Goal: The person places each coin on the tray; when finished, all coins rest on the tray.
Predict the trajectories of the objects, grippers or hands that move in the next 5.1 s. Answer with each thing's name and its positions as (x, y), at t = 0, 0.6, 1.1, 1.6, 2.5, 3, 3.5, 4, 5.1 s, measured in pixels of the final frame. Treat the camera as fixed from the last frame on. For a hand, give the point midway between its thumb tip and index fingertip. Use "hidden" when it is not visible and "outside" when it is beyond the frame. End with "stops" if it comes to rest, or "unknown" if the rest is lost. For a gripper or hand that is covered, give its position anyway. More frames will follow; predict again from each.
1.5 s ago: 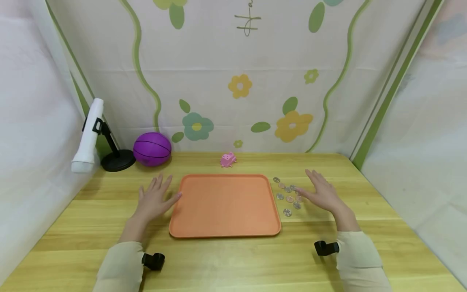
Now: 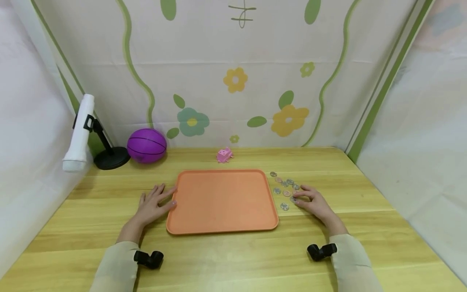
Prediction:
silver coin: (294, 200) (294, 200) (294, 200) (295, 199) (296, 198) (297, 197) (298, 197) (296, 195) (236, 170)
right hand: (295, 200) (296, 199) (295, 199) (297, 201) (298, 201) (299, 199) (299, 198) (298, 196) (237, 171)

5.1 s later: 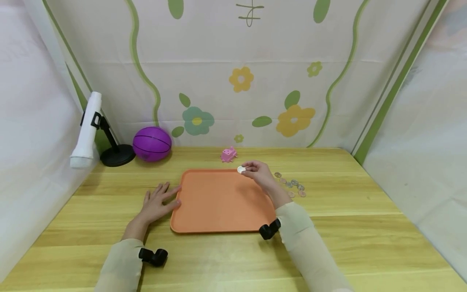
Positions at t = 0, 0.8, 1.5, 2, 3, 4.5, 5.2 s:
silver coin: (241, 170) (201, 179) (189, 186) stops
right hand: (241, 171) (199, 179) (187, 186) (188, 185) (239, 172) (289, 208) (290, 210)

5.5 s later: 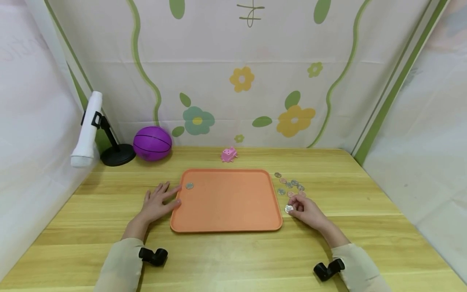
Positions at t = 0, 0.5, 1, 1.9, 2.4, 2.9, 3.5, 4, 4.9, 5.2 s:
silver coin: (289, 208) (287, 206) (261, 184) (210, 181) (205, 184) stops
right hand: (290, 210) (287, 205) (261, 184) (210, 180) (204, 182) (202, 185) (208, 182) (229, 172) (300, 177) (306, 184)

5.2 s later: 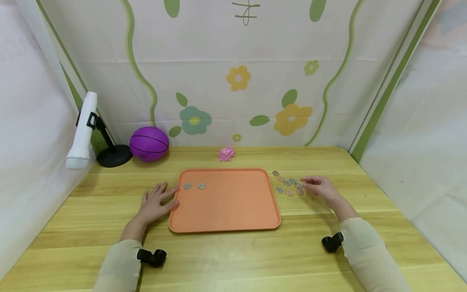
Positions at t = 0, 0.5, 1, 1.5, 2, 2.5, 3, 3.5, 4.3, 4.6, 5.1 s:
copper coin: (300, 192) (300, 192) (300, 192) (300, 192) (300, 192) (301, 192) (301, 191) (294, 184) (242, 170) (229, 172) (216, 184)
right hand: (303, 182) (303, 188) (300, 192) (299, 191) (300, 193) (301, 192) (302, 193) (295, 184) (242, 169) (227, 173) (214, 182)

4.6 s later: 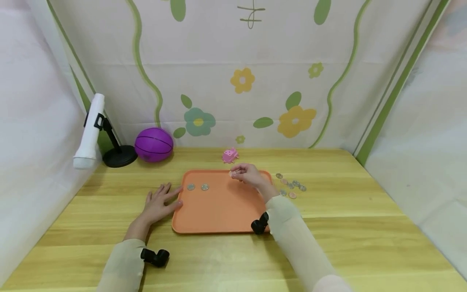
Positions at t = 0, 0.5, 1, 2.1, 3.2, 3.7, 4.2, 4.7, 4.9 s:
copper coin: (232, 174) (220, 186) stops
right hand: (231, 174) (217, 183) (216, 186) (253, 169) (295, 190) (292, 194) stops

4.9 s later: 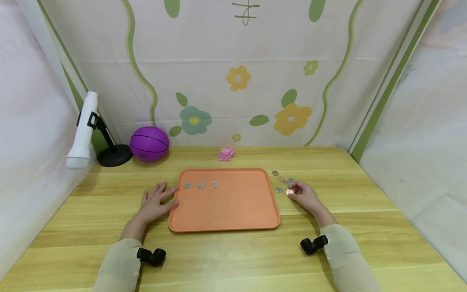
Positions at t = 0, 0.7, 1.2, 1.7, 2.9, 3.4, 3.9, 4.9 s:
copper coin: (290, 191) (274, 179) (245, 173) (231, 178) (230, 183) stops
right hand: (290, 193) (273, 180) (244, 173) (230, 179) (236, 179) (258, 169) (278, 176) (279, 189)

